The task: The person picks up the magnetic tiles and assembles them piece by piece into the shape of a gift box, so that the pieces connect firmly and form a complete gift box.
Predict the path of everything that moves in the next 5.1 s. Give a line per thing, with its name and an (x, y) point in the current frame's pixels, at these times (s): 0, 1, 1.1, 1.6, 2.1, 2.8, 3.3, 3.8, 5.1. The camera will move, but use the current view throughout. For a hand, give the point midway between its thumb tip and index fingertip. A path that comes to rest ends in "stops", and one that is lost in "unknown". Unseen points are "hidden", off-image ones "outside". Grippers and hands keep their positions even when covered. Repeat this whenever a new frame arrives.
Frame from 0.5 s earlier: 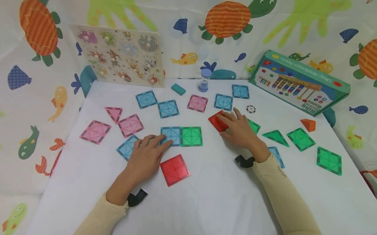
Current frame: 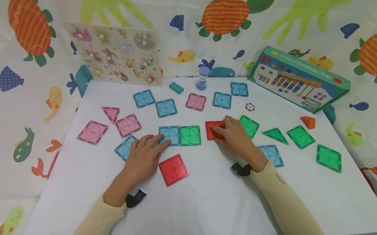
green square magnetic tile: (249, 126) (247, 126) (248, 125) (232, 132) stops
red square magnetic tile: (173, 170) (173, 170) (173, 170) (173, 170) (173, 170) (170, 162) (168, 157) hidden (168, 157)
light blue square magnetic tile: (272, 155) (272, 155) (272, 155) (272, 155) (272, 155) (272, 155) (272, 155) (272, 161) (191, 156)
left hand: (162, 149) (162, 150) (162, 150) (161, 150) (162, 150) (171, 166) (170, 160) unknown
right hand: (211, 134) (242, 124) (243, 125) (227, 131) (226, 133) (227, 133) (230, 132) (263, 162) (249, 129)

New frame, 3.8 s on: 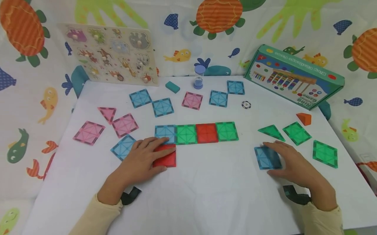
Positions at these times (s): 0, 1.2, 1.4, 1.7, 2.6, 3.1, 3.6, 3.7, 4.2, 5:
light blue square magnetic tile: (267, 157) (187, 155) stops
green square magnetic tile: (297, 133) (297, 133) (297, 133) (297, 132) (209, 153) stops
light blue square magnetic tile: (219, 99) (219, 99) (219, 99) (219, 99) (219, 99) (218, 99) (219, 102) (224, 109) (232, 149) (230, 153)
right hand: (259, 159) (245, 126) (296, 130) (296, 130) (208, 159) (219, 105) (218, 101) (222, 109) (231, 149) (190, 99)

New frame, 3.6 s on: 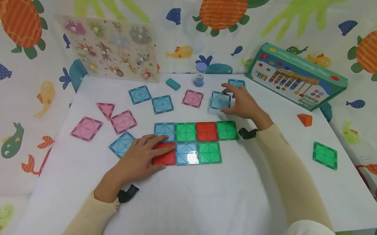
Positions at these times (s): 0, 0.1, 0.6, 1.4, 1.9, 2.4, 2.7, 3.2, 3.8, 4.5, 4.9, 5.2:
light blue square magnetic tile: (220, 101) (225, 108) (233, 149) (231, 152) stops
pink square magnetic tile: (193, 99) (193, 99) (193, 99) (191, 98) (203, 114) stops
light blue square magnetic tile: (163, 104) (163, 104) (163, 104) (163, 104) (163, 104) (161, 105) (163, 105) (180, 114) (185, 114) stops
light blue square magnetic tile: (123, 144) (123, 144) (123, 144) (123, 144) (123, 144) (123, 144) (123, 144) (123, 144) (124, 146) (126, 149) (158, 162) (187, 174)
left hand: (166, 159) (166, 158) (166, 157) (165, 159) (165, 158) (164, 159) (164, 159) (164, 159) (147, 151) (120, 150) (153, 164) (185, 177)
right hand: (219, 100) (224, 108) (232, 149) (191, 97) (202, 111) (164, 105) (157, 105) (173, 115) (213, 127) (231, 145) stops

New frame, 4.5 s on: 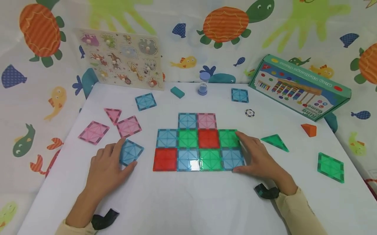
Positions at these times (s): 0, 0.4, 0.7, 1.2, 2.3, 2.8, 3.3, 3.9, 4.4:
light blue square magnetic tile: (130, 152) (160, 166) (187, 179) (189, 183) stops
green square magnetic tile: (330, 167) (330, 167) (330, 167) (330, 167) (328, 162) (230, 166) (213, 180) (210, 183) (212, 183)
left hand: (124, 153) (154, 167) (185, 181) (187, 185) (171, 168) stops

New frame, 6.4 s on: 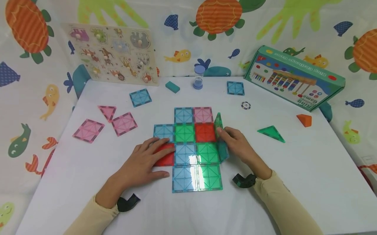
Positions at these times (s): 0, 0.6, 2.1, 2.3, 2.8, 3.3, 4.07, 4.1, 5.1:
light blue square magnetic tile: (184, 115) (184, 115) (184, 115) (184, 115) (192, 114) (191, 117) (186, 118) stops
right hand: (217, 135) (217, 134) (224, 131) (225, 131) (222, 134) (222, 134) (222, 134) (222, 134) (218, 135)

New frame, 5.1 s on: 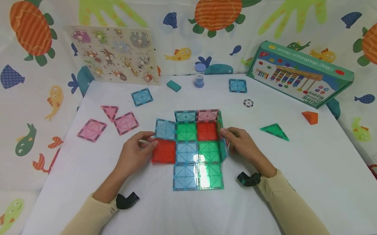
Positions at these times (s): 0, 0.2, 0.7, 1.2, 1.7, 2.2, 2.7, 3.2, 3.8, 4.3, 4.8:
light blue square magnetic tile: (166, 129) (168, 127) (175, 123) stops
red square magnetic tile: (164, 151) (167, 150) (174, 150) (174, 143) (174, 143) (174, 143) (174, 143) (174, 143) (174, 143) (174, 143) hidden
green square magnetic tile: (211, 176) (211, 176) (211, 176) (211, 176) (211, 175) (213, 170) (213, 159) stops
pink square magnetic tile: (126, 123) (126, 123) (126, 123) (126, 123) (126, 123) (126, 123) (126, 123) (126, 123) (128, 122) (144, 125) (184, 146)
left hand: (153, 139) (157, 135) (171, 135) (198, 169) (198, 183) (195, 177) (197, 158) (149, 130) (125, 123) (145, 124) (185, 146)
right hand: (219, 133) (218, 133) (219, 134) (218, 132) (218, 133) (219, 133) (219, 133) (225, 129) (222, 135) stops

